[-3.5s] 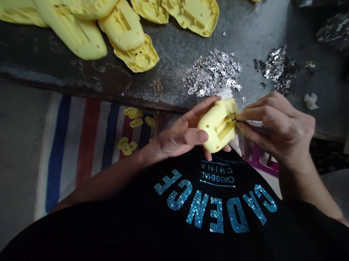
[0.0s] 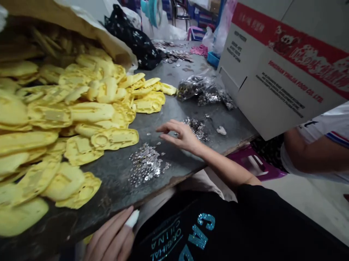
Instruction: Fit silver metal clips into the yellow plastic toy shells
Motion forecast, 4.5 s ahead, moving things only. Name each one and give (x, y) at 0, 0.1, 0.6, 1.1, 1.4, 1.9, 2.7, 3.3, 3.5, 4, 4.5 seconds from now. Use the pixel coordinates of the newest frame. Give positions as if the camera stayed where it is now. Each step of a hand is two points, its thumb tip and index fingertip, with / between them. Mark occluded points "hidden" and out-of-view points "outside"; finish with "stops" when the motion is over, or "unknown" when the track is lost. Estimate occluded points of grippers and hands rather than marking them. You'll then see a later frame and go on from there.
clear plastic bag of metal clips: (195, 87) (195, 87) (196, 88) (195, 88) (194, 88) (182, 92) (125, 108) (87, 150) (95, 157) (102, 169) (106, 169)
left hand: (133, 224)/(137, 222) (141, 208)/(146, 207) (149, 186)/(153, 182) (149, 189)/(153, 186) (149, 191)/(154, 187) (152, 189)/(157, 185) (118, 159)/(128, 131) (78, 195)/(91, 170) (85, 196)/(75, 174) (84, 203)/(78, 181) (79, 204)/(96, 182)
right hand: (158, 138)/(156, 134) (182, 125)/(180, 123) (211, 94)/(211, 81) (209, 94)/(211, 86) (211, 88)/(213, 86) unknown

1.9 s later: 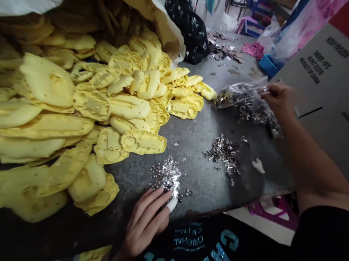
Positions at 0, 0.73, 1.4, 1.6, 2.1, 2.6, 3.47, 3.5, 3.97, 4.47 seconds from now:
clear plastic bag of metal clips: (230, 107) (176, 153) (113, 206) (120, 211) (123, 221) (129, 218) (123, 202) (120, 211) (141, 189) (135, 190)
left hand: (165, 209)/(171, 209) (147, 237)/(164, 156) outside/(112, 193) (97, 249)/(97, 188) (95, 244)/(99, 190) (90, 241)/(115, 194) (87, 242)/(103, 191) (89, 241)/(100, 191) (119, 216)/(109, 190) (117, 217)/(100, 192)

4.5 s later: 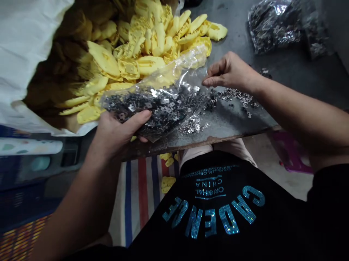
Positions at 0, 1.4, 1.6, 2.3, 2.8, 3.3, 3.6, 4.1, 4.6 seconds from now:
clear plastic bag of metal clips: (161, 100) (151, 91) (153, 87) (165, 89) (171, 94) (164, 93) (166, 92) stops
right hand: (201, 86)/(207, 86) (207, 81)/(211, 81) (207, 82)/(212, 82) (206, 84)/(209, 85) (203, 84)/(211, 80) (198, 77)/(207, 73) (200, 76)/(211, 73) stops

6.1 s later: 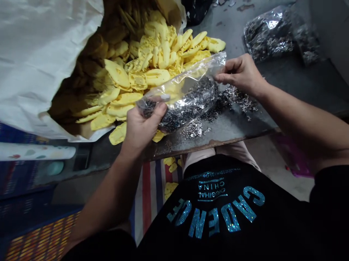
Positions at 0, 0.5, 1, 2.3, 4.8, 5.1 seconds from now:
clear plastic bag of metal clips: (185, 96) (175, 99) (166, 100) (259, 10) (241, 33) (241, 33)
left hand: (162, 104)/(158, 101) (152, 109)/(148, 103) (144, 126)/(146, 119) (190, 144)/(190, 136) (228, 106)/(224, 93) (194, 124)/(193, 112)
right hand: (207, 81)/(219, 81) (202, 85)/(212, 86) (183, 72)/(188, 71) outside (237, 91)/(237, 89) (190, 84)/(190, 84)

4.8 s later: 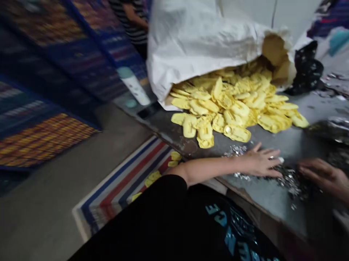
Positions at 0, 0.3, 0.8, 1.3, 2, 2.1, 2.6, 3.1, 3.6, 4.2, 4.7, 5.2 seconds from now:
yellow plastic toy shell: hidden hidden (237, 102) (246, 175) (241, 202) (237, 197) (239, 193) (244, 195) (244, 196) (244, 196) (243, 194) (243, 197)
small silver metal clip: hidden hidden hidden hidden (301, 210) (301, 210) (286, 205) (285, 206) (266, 200) (262, 198) (260, 196) (260, 202)
left hand: (282, 177)/(283, 162) (244, 164)/(250, 155) (205, 152)/(208, 145) (237, 166)/(242, 162) (238, 192)/(244, 188) (233, 185)/(242, 182) (236, 185)/(240, 178) (245, 189)/(245, 181) (244, 191)/(244, 180) (246, 195)/(247, 181) (245, 189)/(245, 179) (246, 197)/(245, 180)
right hand: (302, 174)/(301, 172) (267, 136)/(265, 135) (238, 106)/(237, 106) (264, 182)/(258, 181) (278, 226)/(278, 213) (301, 217)/(298, 215) (289, 210)/(282, 208) (286, 211)/(284, 208) (268, 209)/(266, 203) (264, 210)/(259, 203) (265, 213)/(258, 200) (265, 217)/(260, 206)

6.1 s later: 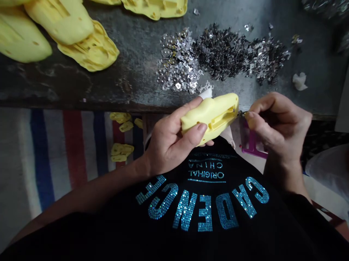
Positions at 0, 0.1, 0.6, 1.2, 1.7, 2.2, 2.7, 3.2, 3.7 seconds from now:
yellow plastic toy shell: (210, 118) (210, 119) (209, 121) (210, 118) (230, 137) (238, 144) (198, 128) (172, 115) (174, 114)
small silver metal clip: (242, 114) (238, 114) (232, 111) (230, 110) hidden hidden hidden hidden hidden
left hand: (210, 124)/(205, 99) (210, 125)/(207, 100) (208, 124)/(208, 100) (206, 124)/(206, 98) (215, 188)/(235, 108) (215, 191)/(243, 125) (205, 118)/(195, 114) (160, 113)/(164, 87) (165, 109)/(169, 86)
right hand: (244, 113)/(251, 121) (240, 114)/(248, 120) (231, 114)/(239, 112) (233, 116)/(239, 104) (238, 127)/(244, 105) (244, 129)/(254, 110) (208, 143)/(211, 117) (223, 97)/(221, 97) (219, 92)/(217, 96)

